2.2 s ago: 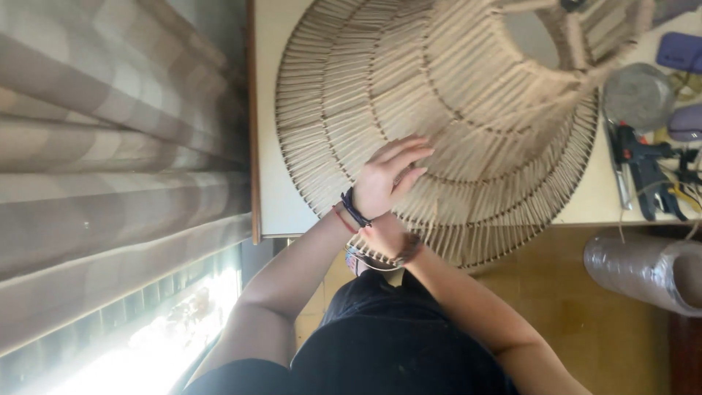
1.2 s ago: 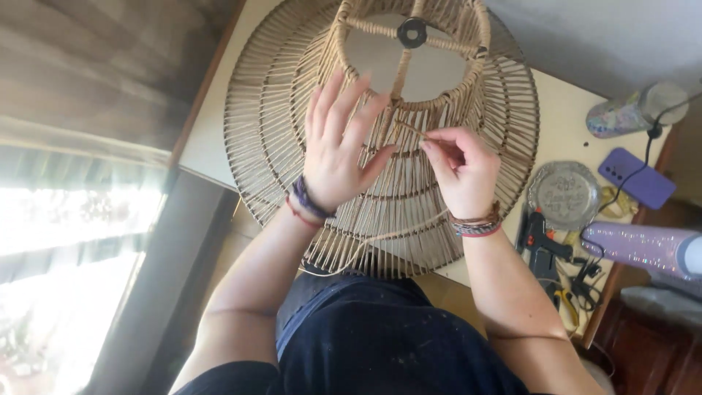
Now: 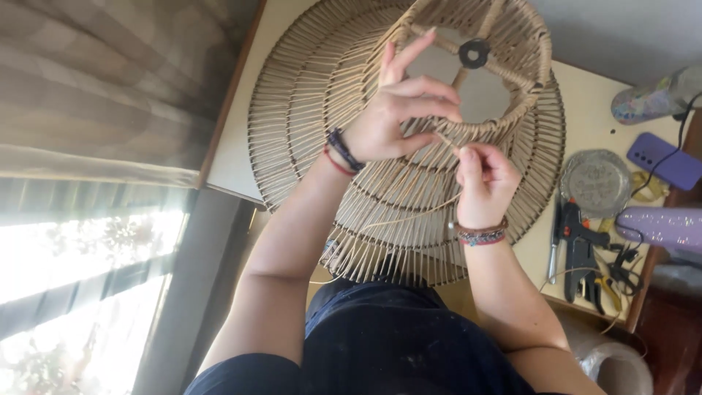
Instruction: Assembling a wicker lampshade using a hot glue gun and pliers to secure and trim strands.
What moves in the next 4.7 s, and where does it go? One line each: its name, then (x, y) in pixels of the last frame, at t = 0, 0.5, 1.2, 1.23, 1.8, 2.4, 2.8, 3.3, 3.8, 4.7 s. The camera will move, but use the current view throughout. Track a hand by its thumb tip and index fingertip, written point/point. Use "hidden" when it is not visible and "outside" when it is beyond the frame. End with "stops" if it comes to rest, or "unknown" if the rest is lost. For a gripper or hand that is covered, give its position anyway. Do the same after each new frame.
wicker lampshade: (411, 137) (408, 116) stops
long wicker strand: (454, 148) (491, 175) (508, 314) (514, 309) (453, 314) (395, 303) (382, 311) (367, 344) (376, 333) (383, 290)
left hand: (440, 134)/(458, 124) (431, 139)/(445, 103) (493, 329)/(508, 290) (474, 319)/(490, 287) (423, 321)/(451, 294) (333, 292)/(329, 284) (297, 270)/(303, 268) (343, 382)/(363, 359) (342, 333)/(367, 321) (308, 257)/(313, 253)
right hand: (466, 150)/(456, 154) (507, 191)/(501, 187) (521, 308)/(523, 307) (542, 310)/(541, 307) (469, 320)/(466, 314) (458, 349)/(460, 340) (462, 365)/(467, 363) (376, 346)/(380, 343) (384, 346)/(388, 332) (434, 347)/(441, 347)

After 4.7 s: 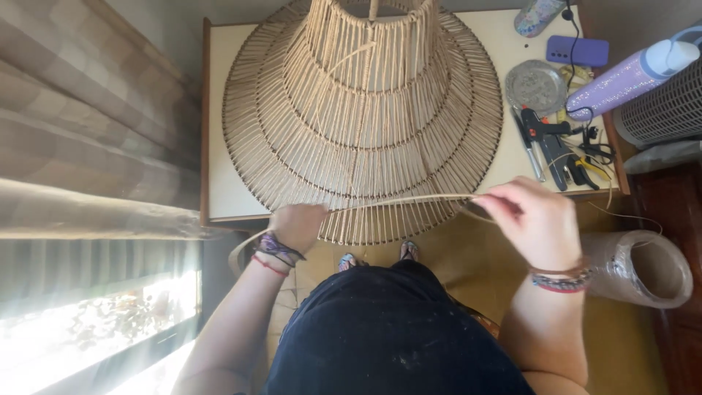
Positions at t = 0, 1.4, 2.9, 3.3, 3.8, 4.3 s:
long wicker strand: (406, 199) (431, 201) (595, 151) (627, 130) (634, 112) (557, 110)
yellow and black pliers: (585, 167) (585, 167) (585, 167) (580, 163) (594, 163) (599, 122)
left hand: (331, 215)/(334, 213) (392, 218)/(394, 203) (613, 147)/(610, 157) (603, 146)/(618, 138) (624, 120)/(632, 126) (551, 129)/(553, 118)
right hand: (466, 202)/(473, 201) (457, 203)/(465, 203) (615, 163)/(621, 154) (585, 184)/(589, 155) (603, 177)/(601, 167) (597, 161)/(582, 153)

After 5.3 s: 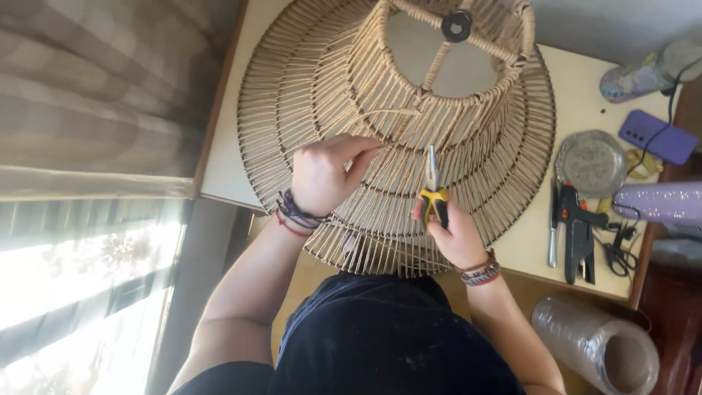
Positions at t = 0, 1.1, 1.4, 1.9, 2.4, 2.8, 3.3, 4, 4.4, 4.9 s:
long wicker strand: (384, 144) (420, 138) (424, 130) (449, 135) (448, 141) (447, 136) (497, 145) (484, 133) (488, 115) (470, 147)
yellow and black pliers: (434, 195) (458, 185) (451, 175) (533, 184) (474, 162) (466, 151) (521, 161) (494, 144) (547, 129) (521, 171)
left hand: (376, 149)/(378, 149) (420, 143)/(424, 147) (417, 129)/(414, 135) (434, 139)/(428, 133) (452, 144)/(441, 157) (449, 134)/(438, 144) (501, 147)/(494, 146) (485, 130)/(474, 143) (520, 104)/(489, 79) (481, 87)/(455, 94)
right hand: (436, 219)/(421, 197) (455, 208)/(451, 182) (459, 202)/(439, 186) (540, 191)/(544, 173) (491, 186)/(464, 170) (483, 167)/(460, 148) (531, 165)/(519, 151) (515, 160)/(485, 154) (547, 142)/(538, 135) (527, 183)/(513, 171)

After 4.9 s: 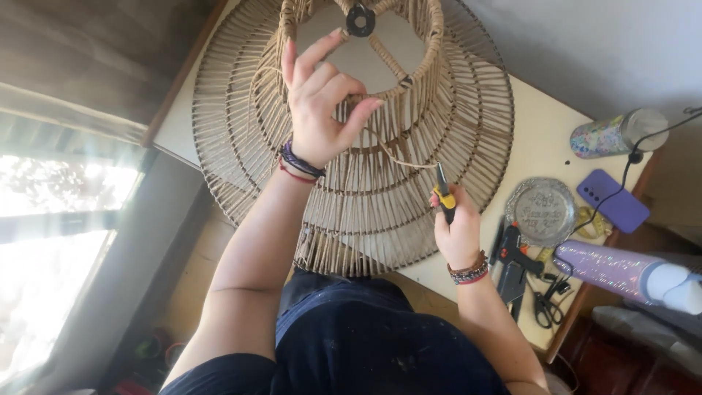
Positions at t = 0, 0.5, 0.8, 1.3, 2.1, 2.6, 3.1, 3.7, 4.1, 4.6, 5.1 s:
wicker lampshade: (354, 115) (334, 136) stops
long wicker strand: (400, 161) (336, 192) (312, 185) (317, 168) (334, 165) (403, 162) (355, 163) (387, 172) (364, 183) (367, 180) (361, 170)
yellow and black pliers: (444, 197) (380, 214) (362, 216) (357, 199) (368, 198) (453, 221) (287, 187) (311, 205) (359, 212) (355, 234) (357, 233)
left hand: (377, 96)/(361, 99) (303, 147)/(300, 127) (313, 193)/(315, 189) (317, 171)/(312, 172) (331, 165)/(319, 172) (336, 202)/(340, 212) (301, 186)/(319, 189) (337, 197)/(349, 190) (380, 216)/(390, 221) (378, 198)/(393, 221) (376, 191)/(386, 207)
right hand: (448, 211)/(436, 195) (387, 219)/(378, 204) (370, 228)/(360, 208) (368, 221)/(353, 206) (373, 227)/(352, 207) (439, 237)/(446, 213) (354, 224)/(367, 191) (421, 194)/(412, 200) (389, 218)/(369, 221) (415, 226)/(401, 242) (424, 217)/(409, 215)

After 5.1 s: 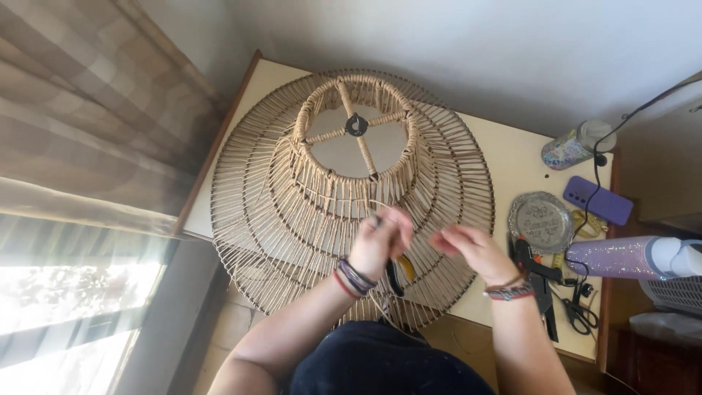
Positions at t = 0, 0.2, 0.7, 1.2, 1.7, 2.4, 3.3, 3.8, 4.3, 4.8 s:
long wicker strand: (384, 205) (386, 225) (392, 214) (386, 210) (388, 213) (394, 210) (418, 205) (396, 201) (372, 203) (421, 200)
yellow and black pliers: (393, 258) (411, 271) (368, 265) (379, 280) (407, 279) (389, 253) (373, 243) (299, 206) stops
left hand: (401, 218)/(412, 230) (429, 266)/(417, 266) (383, 227)/(397, 216) (426, 288)/(425, 284) (418, 277)/(427, 269) (399, 217)/(418, 219) (399, 228)/(409, 223) (313, 188)/(336, 178) stops
right hand: (446, 234)/(432, 236) (404, 231)/(394, 226) (450, 235)/(443, 240) (414, 221)/(398, 218) (414, 224)/(405, 216) (451, 231)/(445, 231) (464, 218)/(458, 219) (424, 205)/(427, 206) (402, 209)/(404, 208) (483, 199)/(478, 200)

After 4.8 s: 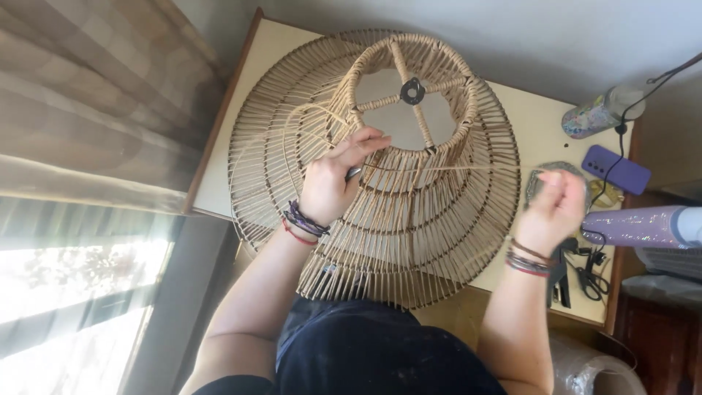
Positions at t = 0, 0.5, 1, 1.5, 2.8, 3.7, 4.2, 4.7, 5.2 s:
wicker lampshade: (380, 157) (383, 156) (384, 154) (382, 155) (381, 162) (371, 159) (374, 154) (372, 157) (365, 159)
long wicker strand: (466, 168) (447, 167) (414, 168) (472, 166) (433, 175) (429, 173) (410, 170) (429, 175) (422, 177)
yellow and black pliers: (351, 173) (356, 176) (357, 175) (358, 178) (253, 160) (328, 163) (349, 160) (336, 158) (315, 148)
left hand: (360, 159)/(391, 143) (363, 158)/(394, 146) (359, 158)/(393, 143) (357, 161)/(391, 143) (243, 119)/(268, 128) (372, 148)/(384, 131) (372, 146)/(395, 140) (348, 151)/(372, 107) (342, 143)/(355, 116)
right hand: (534, 167)/(528, 168) (493, 169)/(488, 169) (449, 172)/(449, 170) (560, 165)/(553, 166) (455, 172)/(462, 192) (460, 177)/(459, 182) (432, 180)/(437, 177) (457, 174)/(462, 179) (431, 172)/(433, 175)

